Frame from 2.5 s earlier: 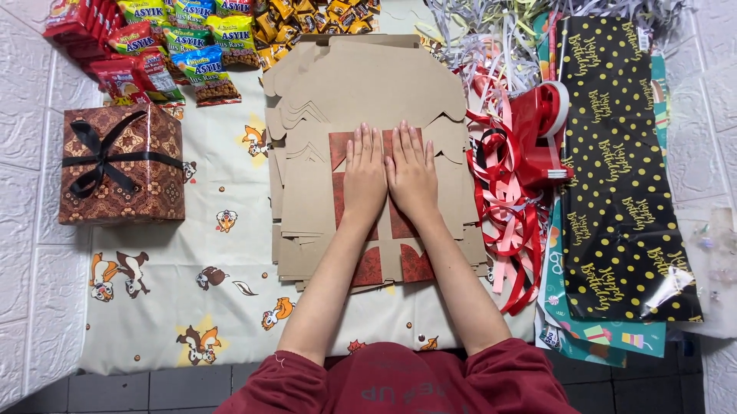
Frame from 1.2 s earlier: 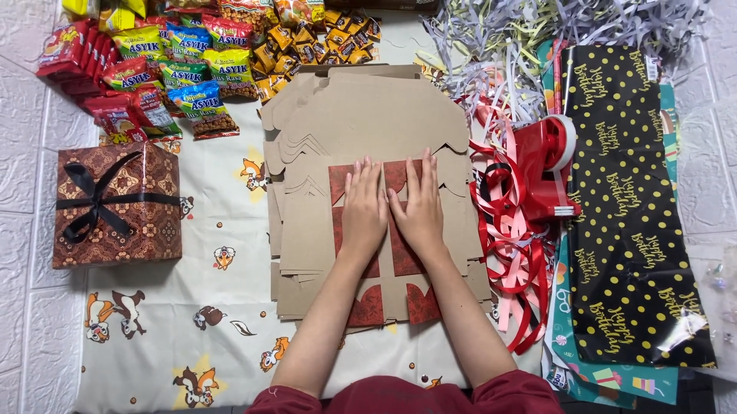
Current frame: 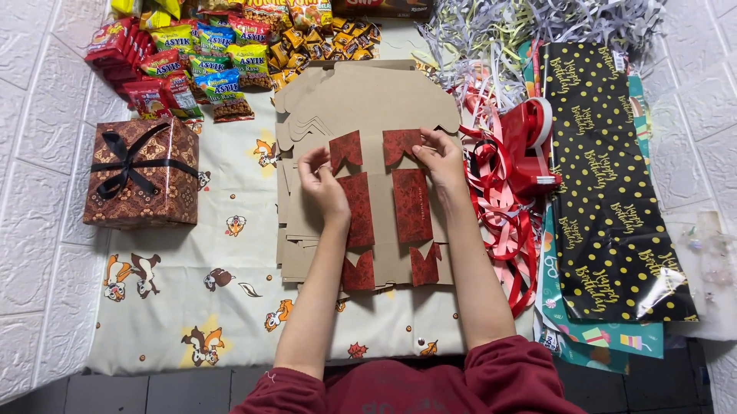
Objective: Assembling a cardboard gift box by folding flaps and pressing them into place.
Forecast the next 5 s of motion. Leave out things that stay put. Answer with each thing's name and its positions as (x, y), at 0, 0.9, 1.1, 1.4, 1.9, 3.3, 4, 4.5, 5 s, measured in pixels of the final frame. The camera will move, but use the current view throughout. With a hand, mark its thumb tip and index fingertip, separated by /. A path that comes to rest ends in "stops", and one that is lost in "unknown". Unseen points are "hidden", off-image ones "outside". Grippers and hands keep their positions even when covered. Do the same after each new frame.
red patterned cardboard box blank: (381, 205) (399, 186) (395, 176) (391, 186) (389, 178) (387, 211) stops
left hand: (327, 170)/(323, 149) (317, 129)/(321, 111) (334, 125)/(319, 94) (344, 149)/(338, 120) (387, 138)/(359, 109) (381, 173)/(356, 144) (378, 170)/(365, 137) (378, 168)/(365, 137) (377, 168)/(371, 135)
right hand: (413, 147)/(425, 129) (438, 139)/(452, 105) (427, 134)/(420, 115) (429, 142)/(412, 121) (390, 128)/(393, 104) (387, 163)/(393, 138) stops

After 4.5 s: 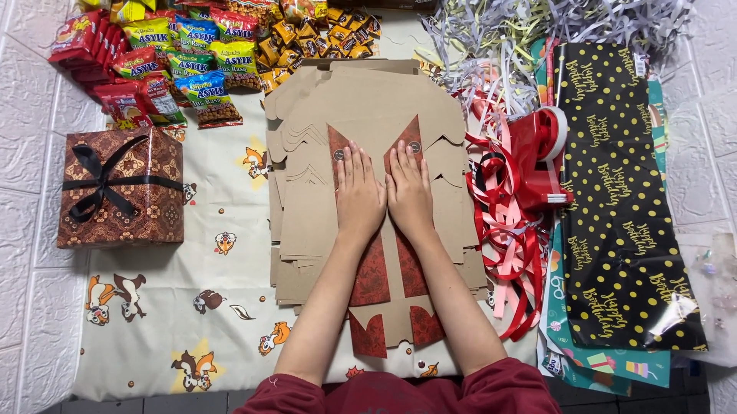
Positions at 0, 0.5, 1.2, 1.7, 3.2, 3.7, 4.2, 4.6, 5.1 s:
left hand: (376, 183)/(363, 150) (376, 183)/(370, 148) (378, 185)/(380, 164) (374, 185)/(382, 156) (360, 148)/(344, 117) (363, 148)/(343, 116) (362, 143)/(360, 121) (364, 145)/(359, 124) (364, 145)/(369, 128)
right hand: (387, 177)/(391, 150) (388, 176)/(391, 150) (382, 129)/(369, 107) (360, 120)/(365, 111) (365, 117)/(352, 120) (404, 121)/(384, 101) (395, 118)/(387, 123) (395, 139)/(383, 125) (390, 143)/(374, 125)

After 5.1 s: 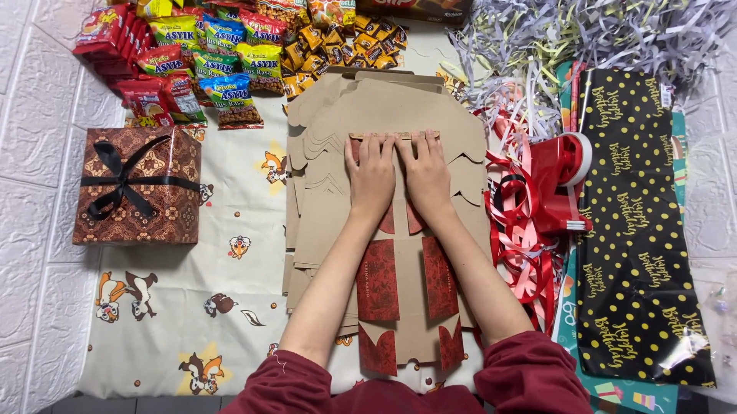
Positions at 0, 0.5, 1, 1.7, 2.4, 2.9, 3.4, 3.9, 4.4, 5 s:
left hand: (385, 157)/(391, 140) (384, 159)/(391, 138) (386, 162)/(391, 140) (384, 163)/(392, 140) (387, 158)/(383, 139) (383, 154)/(384, 141) (381, 161)/(370, 143) (379, 160)/(365, 129) stops
right hand: (410, 156)/(396, 137) (409, 157)/(396, 137) (426, 165)/(403, 138) (439, 163)/(420, 138) (395, 159)/(388, 134) (393, 154)/(382, 135) (386, 159)/(378, 137) (381, 158)/(375, 137) (414, 164)/(392, 132) (435, 166)/(417, 130)

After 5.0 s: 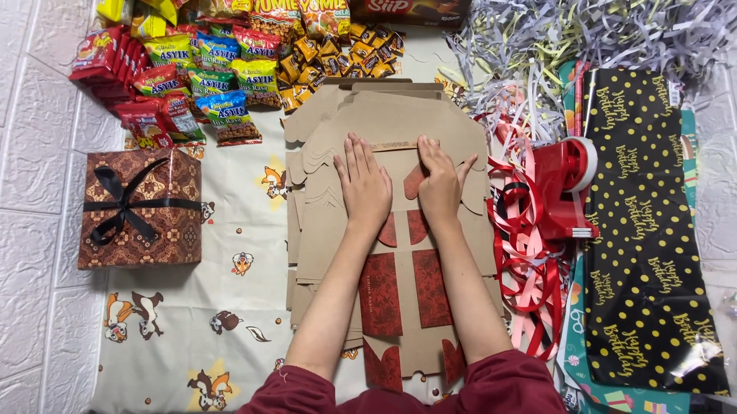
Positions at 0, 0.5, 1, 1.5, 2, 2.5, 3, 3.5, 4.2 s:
left hand: (383, 169)/(363, 140) (385, 170)/(392, 143) (386, 171)/(391, 142) (388, 172)/(392, 143) (389, 171)/(392, 143) (389, 170)/(392, 142) (390, 170)/(393, 140) (363, 175)/(340, 133) (361, 172)/(340, 136)
right hand: (437, 174)/(418, 139) (421, 183)/(398, 147) (414, 182)/(400, 147) (414, 182)/(402, 147) (413, 180)/(408, 144) (419, 176)/(414, 139) (414, 171)/(404, 143) (396, 165)/(373, 147) (373, 162)/(361, 148)

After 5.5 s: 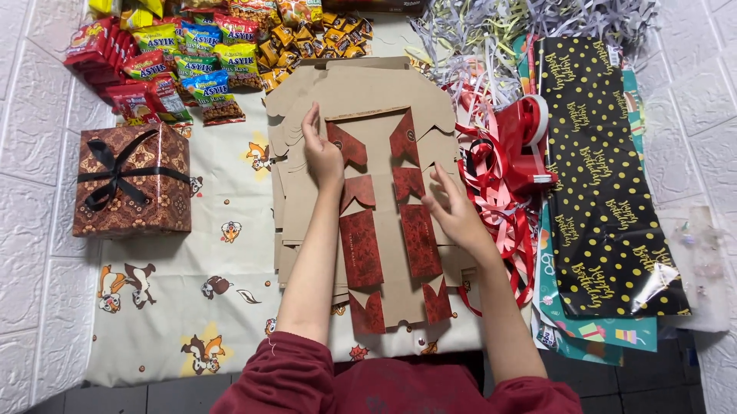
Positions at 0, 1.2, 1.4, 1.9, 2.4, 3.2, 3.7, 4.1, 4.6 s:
red patterned cardboard box blank: (386, 213) (373, 127) (373, 120) (374, 118) (365, 132) (365, 144) (365, 143) (366, 147) (375, 168)
left hand: (325, 153)/(313, 108) (325, 154)/(324, 134) (328, 151)/(328, 133) (337, 149)/(337, 133) (355, 148)/(343, 123) (365, 166)/(346, 136) (365, 167)/(350, 137) (365, 170)/(344, 136) (377, 170)/(356, 144)
right hand: (421, 199)/(435, 166) (391, 143)/(403, 118) (387, 142)/(399, 116) (389, 140)/(402, 114) (370, 159)/(390, 131) (369, 169)/(389, 141) (369, 168)/(389, 140) (371, 171)/(390, 144) (396, 153)/(404, 128)

